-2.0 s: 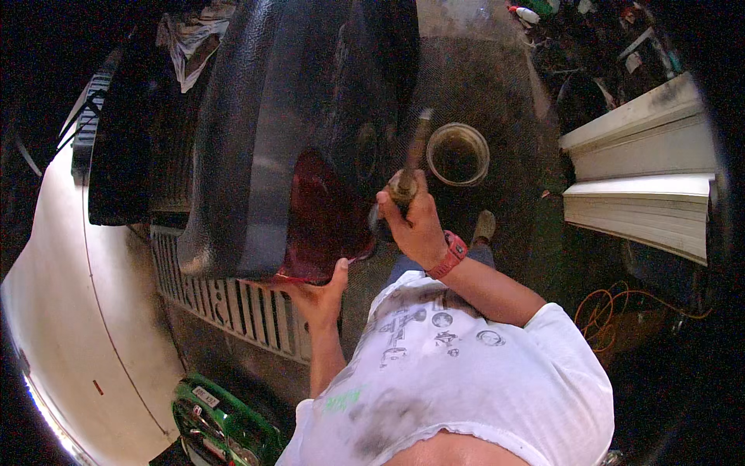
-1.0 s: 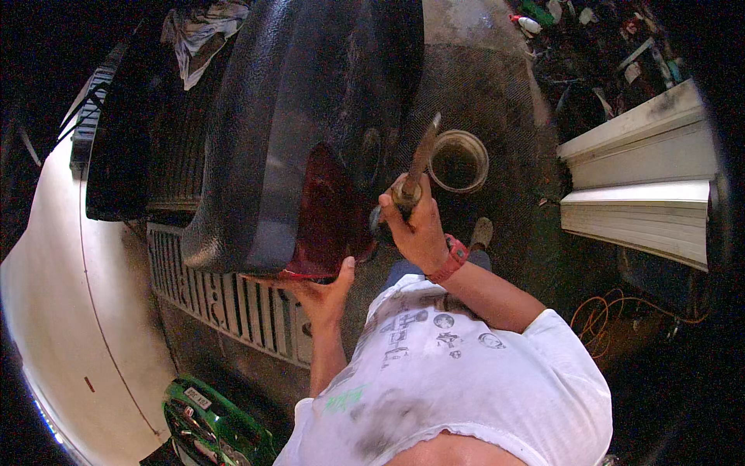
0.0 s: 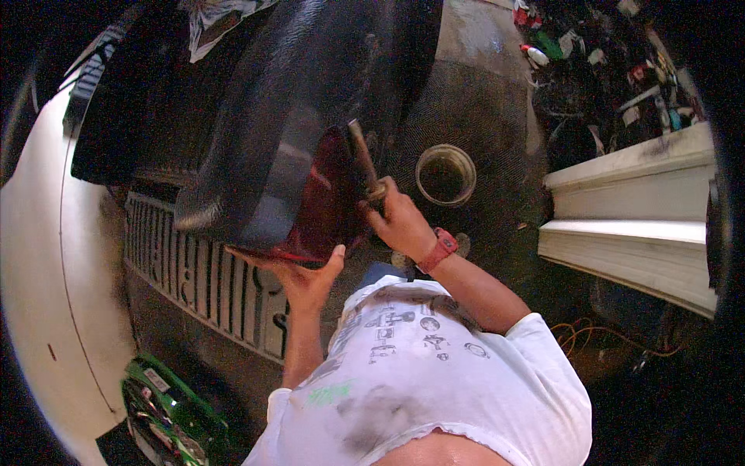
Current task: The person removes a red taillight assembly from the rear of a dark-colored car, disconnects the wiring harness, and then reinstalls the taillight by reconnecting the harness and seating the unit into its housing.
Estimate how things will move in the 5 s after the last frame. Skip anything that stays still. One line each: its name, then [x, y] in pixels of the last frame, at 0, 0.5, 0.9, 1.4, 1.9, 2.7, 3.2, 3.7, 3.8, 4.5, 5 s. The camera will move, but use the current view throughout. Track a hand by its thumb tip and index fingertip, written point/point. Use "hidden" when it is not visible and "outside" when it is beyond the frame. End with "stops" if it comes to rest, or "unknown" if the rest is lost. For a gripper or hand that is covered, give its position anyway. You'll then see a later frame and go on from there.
red taillight assembly: [325, 204] [379, 192] [374, 186] [367, 197] [340, 242] [289, 228] [285, 217] [288, 217] [296, 216] [308, 207] [323, 296]
handheld torch with long metal nozzle: [374, 189] [441, 160] [445, 153] [443, 171] [434, 253] [365, 236] [360, 209] [350, 196] [371, 196] [371, 198] [467, 295]
left hand: [331, 246]/[258, 234] [405, 212]/[277, 211] [404, 210]/[258, 204] [392, 224]/[255, 231] [361, 308]/[278, 304] [318, 291]/[242, 278] [309, 277]/[225, 271] [319, 277]/[252, 257] [321, 276]/[250, 258] [329, 258]/[217, 269] [400, 341]/[344, 319]
right hand: [363, 208]/[377, 188] [421, 167]/[427, 149] [427, 152]/[436, 133] [417, 187]/[425, 174] [408, 269]/[419, 253] [355, 258]/[366, 240] [350, 221]/[365, 208] [348, 211]/[366, 190] [356, 214]/[372, 195] [353, 218]/[367, 197] [452, 302]/[458, 282]

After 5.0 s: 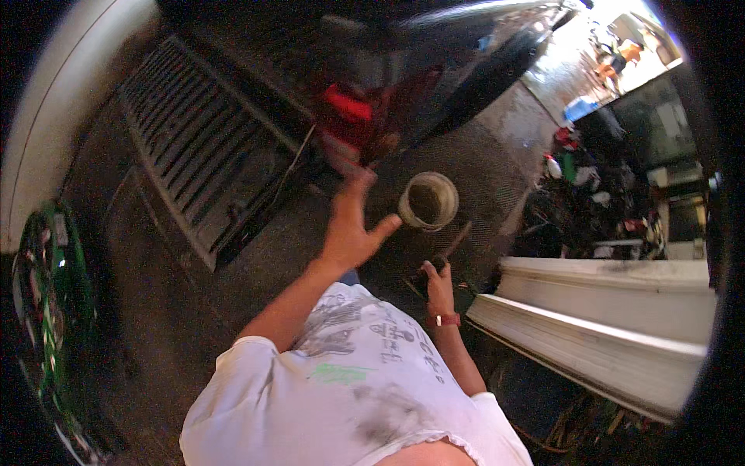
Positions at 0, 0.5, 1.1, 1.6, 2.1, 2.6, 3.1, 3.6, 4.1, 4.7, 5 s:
red taillight assembly: [367, 114] [367, 114] [367, 114] [367, 114] [367, 114] [367, 114] [357, 156] [340, 169] [357, 158] stops
handheld torch with long metal nozzle: [438, 262] [281, 286] [178, 212] hidden hidden hidden hidden hidden hidden [182, 216] [182, 216]
left hand: [397, 225]/[364, 176] [283, 306]/[264, 289] [180, 215]/[172, 198] [148, 161]/[151, 161] [143, 158]/[151, 146] [201, 137]/[219, 122] [261, 120]/[274, 110] [224, 131]/[242, 124] [224, 96]/[239, 91] [218, 176]/[204, 173] [295, 304]/[289, 291]
right hand: [425, 258]/[432, 251] [336, 340]/[333, 315] [334, 290]/[341, 282] [386, 272]/[388, 269] [475, 254]/[472, 244] [460, 187]/[454, 176] [418, 161]/[441, 158] [434, 183]/[449, 178] [448, 198]/[458, 195] [428, 220]/[437, 217] [395, 329]/[408, 331]

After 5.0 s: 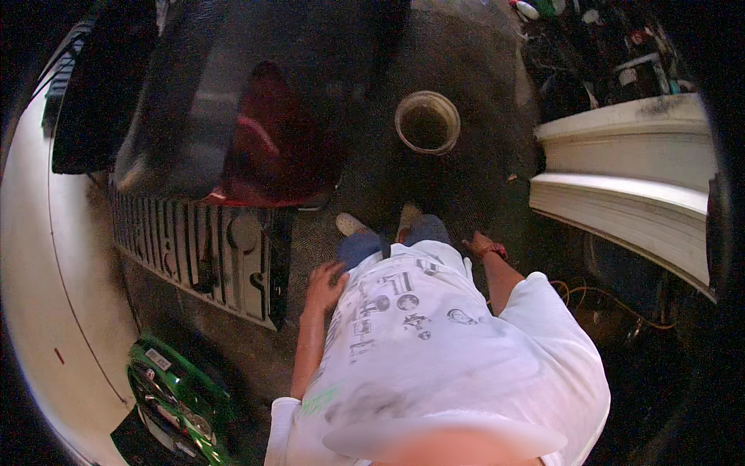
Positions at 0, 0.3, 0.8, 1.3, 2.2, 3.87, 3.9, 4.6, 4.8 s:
red taillight assembly: [270, 146] [270, 146] [269, 148] [275, 128] [254, 99] [250, 100] [251, 99] [260, 80] [257, 81]
left hand: [346, 278]/[336, 267] [329, 313]/[320, 312] [189, 237]/[189, 209] [167, 214]/[183, 181] [179, 174]/[197, 146] [224, 150]/[168, 168] [226, 151]/[167, 170] [222, 141]/[171, 143] [218, 140]/[169, 145]
right hand: [458, 241]/[474, 234] [455, 243]/[468, 242] [487, 137]/[493, 141] [371, 125]/[379, 132] [353, 35]/[371, 25] outside outside [343, 95]/[353, 106] [385, 85]/[394, 94]

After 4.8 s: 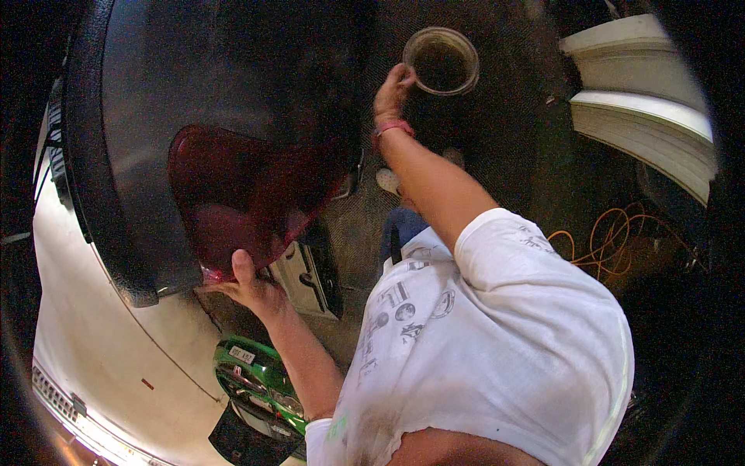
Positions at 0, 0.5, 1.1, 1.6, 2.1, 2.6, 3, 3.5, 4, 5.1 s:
red taillight assembly: [244, 198] [253, 195] [258, 188] [273, 185] [302, 212] [329, 226] [336, 216] [341, 231] [336, 232] [265, 302]
left hand: [240, 247]/[192, 253] [244, 248]/[197, 254] [285, 228]/[206, 262] [336, 209]/[236, 248] [353, 233]/[254, 261] [377, 239]/[291, 252] [382, 235]/[296, 254] [389, 244]/[295, 268] [398, 236]/[328, 228] unknown
right hand: [402, 65]/[414, 66] [356, 62]/[368, 54] [240, 143]/[250, 108] [296, 136]/[305, 117] [341, 165]/[346, 147] [363, 186]/[366, 166] [377, 179]/[381, 158] [379, 173]/[376, 155] [341, 166]/[343, 181] [306, 331]/[286, 260]

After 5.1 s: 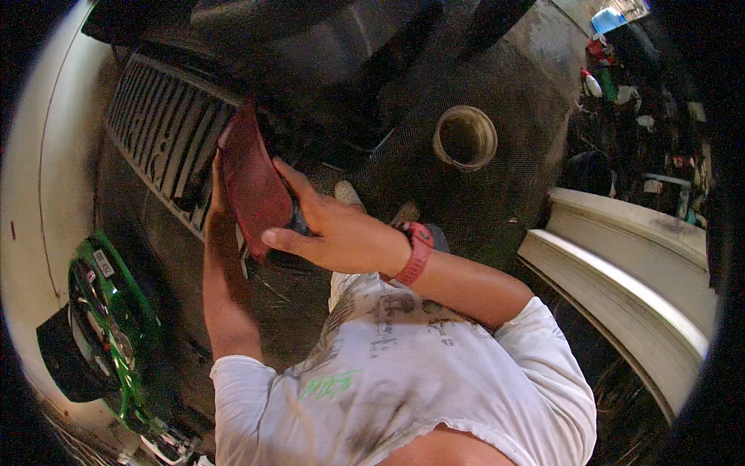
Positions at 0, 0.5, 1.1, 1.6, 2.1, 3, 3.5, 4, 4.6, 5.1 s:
red taillight assembly: [256, 181] [251, 183] [252, 174] [263, 178] [277, 194] [270, 184] stops
right hand: [269, 244]/[287, 166] [235, 239]/[275, 177] [240, 226]/[272, 187] [249, 240]/[268, 232] [270, 250]/[303, 218] [388, 132]/[393, 118] [368, 163]/[368, 110] [379, 118]/[350, 83] [349, 168]/[349, 128] [343, 107]/[355, 59]

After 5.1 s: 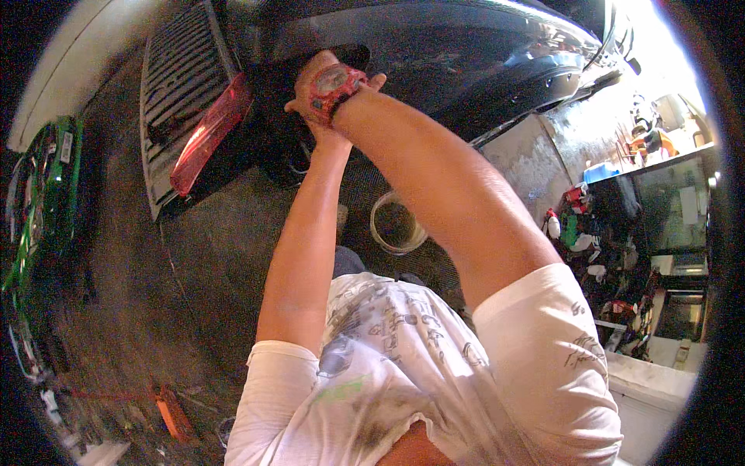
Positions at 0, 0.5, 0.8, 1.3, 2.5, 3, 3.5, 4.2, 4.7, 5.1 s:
left hand: [391, 88]/[350, 73] [403, 78]/[354, 65] [407, 80]/[358, 72] [405, 76]/[359, 76] [403, 70]/[359, 59] [331, 242]/[295, 230] [378, 81]/[331, 62] [373, 67]/[332, 54] [398, 69]/[359, 53] [382, 128]/[346, 97]
right hand: [292, 107]/[318, 79] [387, 75]/[341, 48] [395, 79]/[348, 50] [370, 99]/[353, 65] [396, 76]/[346, 54] [424, 241]/[424, 215] [302, 111]/[320, 82] [308, 93]/[316, 57] [336, 92]/[339, 56] [351, 156]/[337, 113]

